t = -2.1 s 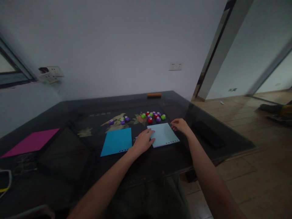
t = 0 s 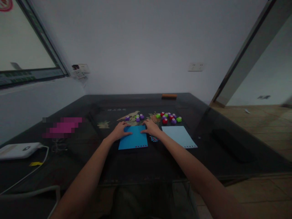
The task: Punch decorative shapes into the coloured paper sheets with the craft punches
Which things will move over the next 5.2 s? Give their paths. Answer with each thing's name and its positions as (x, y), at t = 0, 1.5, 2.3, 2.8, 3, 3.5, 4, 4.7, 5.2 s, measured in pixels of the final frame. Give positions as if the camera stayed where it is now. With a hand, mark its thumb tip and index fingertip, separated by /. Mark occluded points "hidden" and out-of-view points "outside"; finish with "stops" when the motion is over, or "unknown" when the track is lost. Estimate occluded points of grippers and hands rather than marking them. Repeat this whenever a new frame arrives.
bright blue paper sheet: (134, 137) (133, 135) (135, 117) (134, 116) (128, 111) (117, 107) (120, 108) stops
left hand: (132, 133)/(131, 126) (128, 130)/(126, 131) (130, 123)/(130, 123) (132, 127)/(132, 126) (128, 122)/(128, 123) (123, 118)/(122, 118) (124, 119)/(124, 118) stops
right hand: (141, 133)/(143, 125) (142, 131)/(144, 126) (144, 121)/(144, 122) (145, 119)/(145, 121) (147, 116)/(146, 121) (147, 118)/(147, 123) (145, 122)/(144, 122) (134, 120)/(139, 118) (137, 122)/(140, 119)

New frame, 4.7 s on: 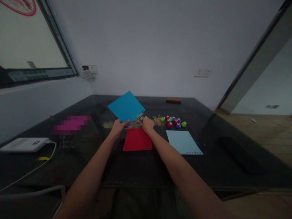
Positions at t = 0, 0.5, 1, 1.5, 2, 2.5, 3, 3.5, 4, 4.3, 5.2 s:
bright blue paper sheet: (127, 108) (128, 108) (133, 109) (150, 113) (152, 115) (150, 114) (151, 115) (152, 115) (154, 117) stops
purple craft punch: (141, 122) (143, 124) (152, 127) (163, 135) (164, 133) (163, 132) (163, 132) (163, 132) (164, 132) stops
left hand: (131, 120)/(131, 120) (131, 121)/(131, 120) (136, 122)/(135, 122) (153, 126)/(153, 128) (153, 130)/(153, 132) (153, 130)/(152, 132) (153, 130)/(153, 133) (153, 131)/(153, 133) (155, 133)/(153, 137) stops
right hand: (139, 122)/(144, 120) (142, 124)/(145, 121) (151, 130)/(151, 126) (160, 137)/(160, 130) (161, 135)/(161, 131) (162, 134)/(161, 130) (162, 134)/(162, 130) (163, 134)/(162, 130) (163, 134)/(163, 132) (163, 133)/(164, 132) (163, 133)/(165, 132)

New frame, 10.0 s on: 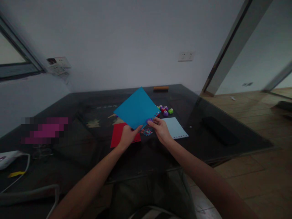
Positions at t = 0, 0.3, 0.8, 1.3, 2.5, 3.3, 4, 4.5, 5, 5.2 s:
bright blue paper sheet: (137, 108) (137, 109) (135, 109) (134, 109) (128, 107) (131, 107) (131, 108) (130, 108) (132, 110) (133, 111)
purple craft punch: (150, 122) (150, 122) (149, 122) (148, 122) (150, 119) (149, 126) (151, 123) (152, 122) (158, 113) (165, 112)
left hand: (142, 126)/(143, 129) (143, 126)/(142, 129) (142, 125)/(140, 122) (142, 125)/(139, 122) (139, 121)/(138, 123) (139, 122)/(139, 123) (139, 122)/(139, 124) (138, 122)/(139, 124) (138, 123)/(139, 126) (138, 123)/(139, 127)
right hand: (148, 122)/(150, 122) (148, 122)/(150, 122) (147, 123)/(149, 122) (147, 123)/(148, 122) (153, 116)/(148, 119) (148, 122)/(150, 128) (146, 125)/(146, 121) (147, 125)/(148, 119) (156, 115)/(157, 111) (163, 109)/(164, 106)

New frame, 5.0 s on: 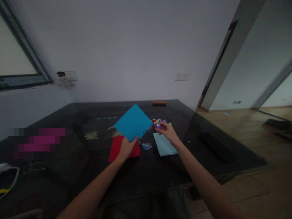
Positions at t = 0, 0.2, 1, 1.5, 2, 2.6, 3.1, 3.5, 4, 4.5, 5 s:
bright blue paper sheet: (134, 123) (134, 124) (137, 125) (138, 126) (144, 128) (147, 128) (152, 127) (167, 131) (171, 139) (170, 141) (170, 143)
purple craft punch: (157, 127) (164, 126) (160, 127) (160, 127) hidden hidden hidden hidden hidden (160, 128) (160, 128)
left hand: (138, 136)/(139, 139) (139, 137)/(139, 140) (140, 138)/(140, 140) (141, 139)/(141, 141) (144, 142)/(142, 143) (136, 135)/(136, 135) (141, 133)/(139, 134) (156, 133)/(153, 128) (158, 142)/(158, 140) (159, 145)/(160, 143) (160, 148)/(161, 145)
right hand: (156, 129)/(157, 125) (162, 123)/(163, 121) (159, 129)/(159, 126) (160, 128)/(159, 125) (155, 122)/(154, 122) (156, 124)/(157, 122) (161, 123)/(162, 123) (173, 127)/(174, 128) (176, 134)/(179, 135) stops

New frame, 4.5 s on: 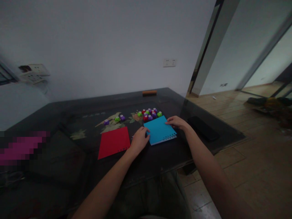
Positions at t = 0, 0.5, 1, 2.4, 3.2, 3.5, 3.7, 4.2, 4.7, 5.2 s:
left hand: (149, 135)/(150, 133) (150, 138)/(151, 134) (156, 145)/(158, 137) (154, 145)/(158, 140) (140, 133)/(143, 128) (108, 129)/(111, 127) (106, 130)/(109, 128) (108, 132)/(110, 129) (112, 135)/(111, 130) (113, 137)/(112, 131)
right hand: (165, 124)/(167, 124) (166, 123)/(168, 124) (161, 119)/(160, 118) (158, 121)/(157, 121) (163, 116)/(162, 116) (163, 115)/(163, 116) (160, 114)/(159, 115) (131, 126)/(130, 127) (121, 137)/(122, 125) (121, 138)/(122, 128)

